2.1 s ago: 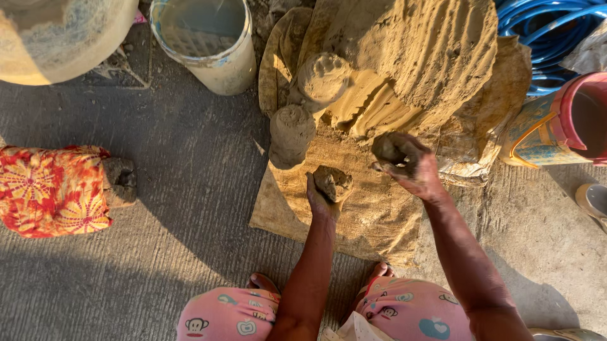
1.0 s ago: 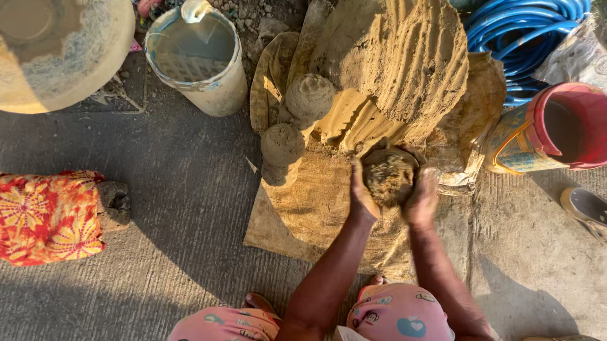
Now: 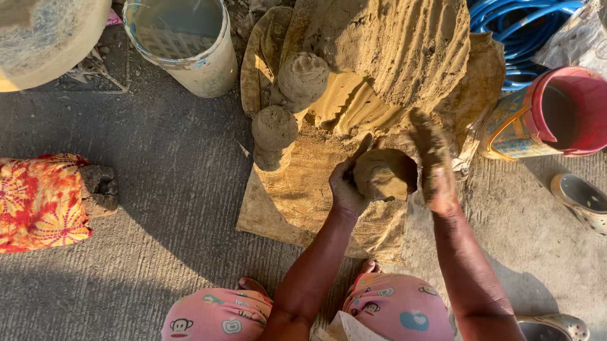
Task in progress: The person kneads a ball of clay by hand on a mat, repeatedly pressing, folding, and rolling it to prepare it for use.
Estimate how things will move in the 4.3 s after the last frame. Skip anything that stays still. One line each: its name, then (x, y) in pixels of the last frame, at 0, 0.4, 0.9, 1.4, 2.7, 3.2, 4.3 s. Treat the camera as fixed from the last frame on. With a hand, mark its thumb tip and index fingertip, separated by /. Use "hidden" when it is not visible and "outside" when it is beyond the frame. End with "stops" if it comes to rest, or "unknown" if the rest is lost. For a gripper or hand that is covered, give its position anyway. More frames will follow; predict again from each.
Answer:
round clay ball: (384, 174) (382, 175) (353, 171) (306, 123) (281, 113) stops
round clay ball: hidden hidden hidden hidden (374, 96) (344, 176) (349, 189)
left hand: (343, 155)/(372, 137) (352, 152)/(372, 138) (323, 165)/(342, 153) (309, 147)/(260, 132) (330, 176)/(321, 164) (324, 175)/(333, 172) (321, 177)/(339, 172)
right hand: (440, 161)/(422, 126) (439, 156)/(411, 122) (407, 193)/(419, 142) (314, 137)/(309, 114) (363, 108)/(366, 92) (363, 75)/(367, 25) (347, 211)/(348, 197)

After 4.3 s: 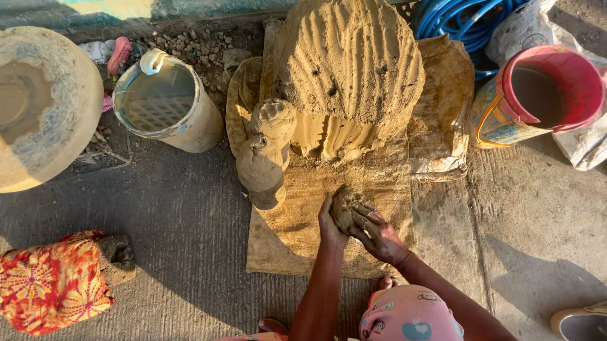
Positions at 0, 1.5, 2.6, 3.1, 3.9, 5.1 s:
round clay ball: (347, 208) (332, 219) (363, 201) (368, 207) (358, 195) (289, 69)
left hand: (320, 201)/(337, 194) (309, 203)/(328, 190) (333, 184)/(361, 174) (345, 183)/(368, 171) (332, 184)/(351, 168) (295, 177)/(295, 168)
right hand: (347, 230)/(344, 217) (349, 243)/(345, 216) (393, 198)/(394, 167) (406, 184)/(382, 165) (411, 176)/(386, 142) (365, 25)/outside

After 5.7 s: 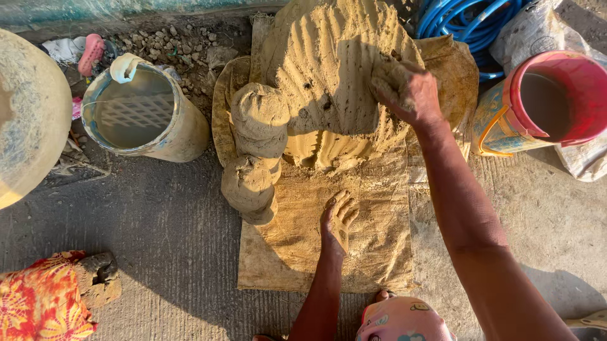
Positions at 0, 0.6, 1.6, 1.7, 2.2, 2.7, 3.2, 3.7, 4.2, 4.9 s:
round clay ball: (389, 80) (339, 219) (326, 231) (330, 226) (329, 238) (319, 209) (326, 223) (353, 222) (366, 213) (371, 214)
left hand: (331, 204)/(340, 190) (318, 217)/(341, 207) (308, 226)/(314, 217) (308, 225)/(318, 217) (310, 228)/(319, 222) (291, 220)/(307, 209) (292, 213)/(318, 196) (313, 213)/(341, 192) (325, 204)/(349, 183) (329, 196)/(352, 179)
right hand: (381, 86)/(389, 63) (399, 135)/(437, 97) (402, 223)/(400, 191) (377, 230)/(375, 201) (362, 157)/(369, 121) (374, 215)/(381, 182) (375, 233)/(364, 208) (433, 223)/(402, 162) (431, 186)/(412, 159) (429, 203)/(395, 161)

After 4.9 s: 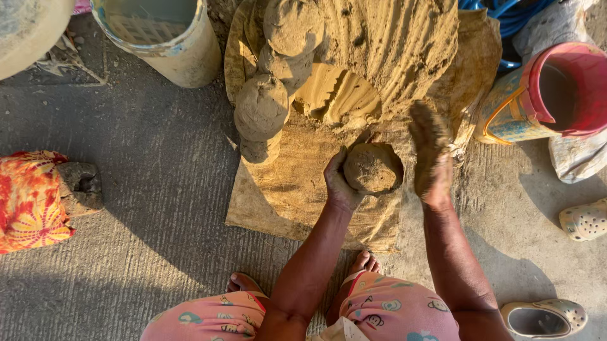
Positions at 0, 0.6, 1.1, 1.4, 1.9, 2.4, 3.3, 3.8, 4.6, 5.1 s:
round clay ball: (373, 169) (369, 168) (332, 177) (334, 167) (327, 163) (278, 72) (276, 60) stops
round clay ball: hidden hidden hidden hidden hidden hidden hidden outside (348, 169) (335, 169)
left hand: (336, 144)/(360, 132) (332, 159)/(360, 154) (305, 171)/(321, 157) (307, 163)/(322, 150) (292, 161)/(315, 142) (264, 151)/(277, 132) (272, 144)/(281, 129) (290, 145)/(296, 140) (323, 156)/(338, 150) (317, 158)/(323, 154)
right hand: (442, 152)/(412, 113) (411, 164)/(394, 125) (394, 79)/(401, 45) (381, 108)/(374, 107) (343, 200)/(324, 178) (311, 93)/(287, 74) outside outside (366, 107)/(355, 92) outside

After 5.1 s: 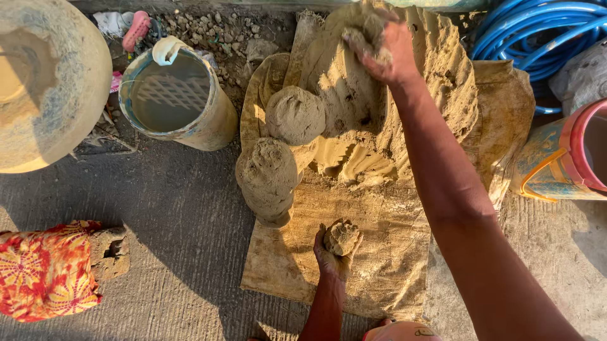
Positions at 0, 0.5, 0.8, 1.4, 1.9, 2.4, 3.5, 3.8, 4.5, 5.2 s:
round clay ball: (341, 238) (330, 235) (340, 242) (336, 247) (336, 242) (342, 243) (367, 236) (372, 237) (373, 237) (355, 240)
left hand: (322, 228)/(329, 220) (313, 227)/(320, 222) (319, 230)/(337, 221) (315, 236)/(327, 228) (309, 234)/(326, 225) (314, 235)/(335, 222) (327, 220)/(355, 207) (340, 216)/(363, 197) (331, 222)/(364, 209) (325, 225)/(351, 210)
right hand: (347, 48)/(354, 29) (379, 204)/(375, 175) (347, 272)/(343, 241) (416, 20)/outside (380, 139)/(381, 131) (340, 252)/(336, 230) (474, 261)/(461, 200) (427, 245)/(406, 196) (416, 227)/(389, 197) (372, 255)/(348, 234)

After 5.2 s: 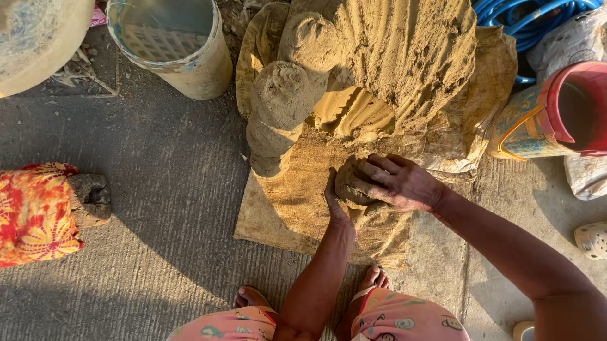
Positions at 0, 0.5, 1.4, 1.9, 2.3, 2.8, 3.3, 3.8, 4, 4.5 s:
round clay ball: (358, 183) (349, 180) (334, 178) (330, 182) (321, 154) (312, 146) stops
rough clay lump: hidden hidden hidden hidden hidden hidden outside (396, 15) (395, 59) (351, 200)
left hand: (328, 171)/(353, 158) (329, 173)/(324, 172) (302, 172)/(309, 166) (310, 173)/(315, 165) (286, 181)/(286, 175) (293, 192)/(294, 189) (310, 191)/(315, 189) (329, 178)/(332, 178) (332, 175)/(337, 172) (329, 188)/(347, 181)
right hand: (373, 198)/(353, 174) (366, 170)/(366, 170) (349, 159)/(340, 157) (341, 169)/(341, 158) (337, 141)/(328, 142) (371, 138)/(404, 114) outside (387, 35)/(401, 4) (402, 58)/(400, 39) (375, 160)/(372, 144)

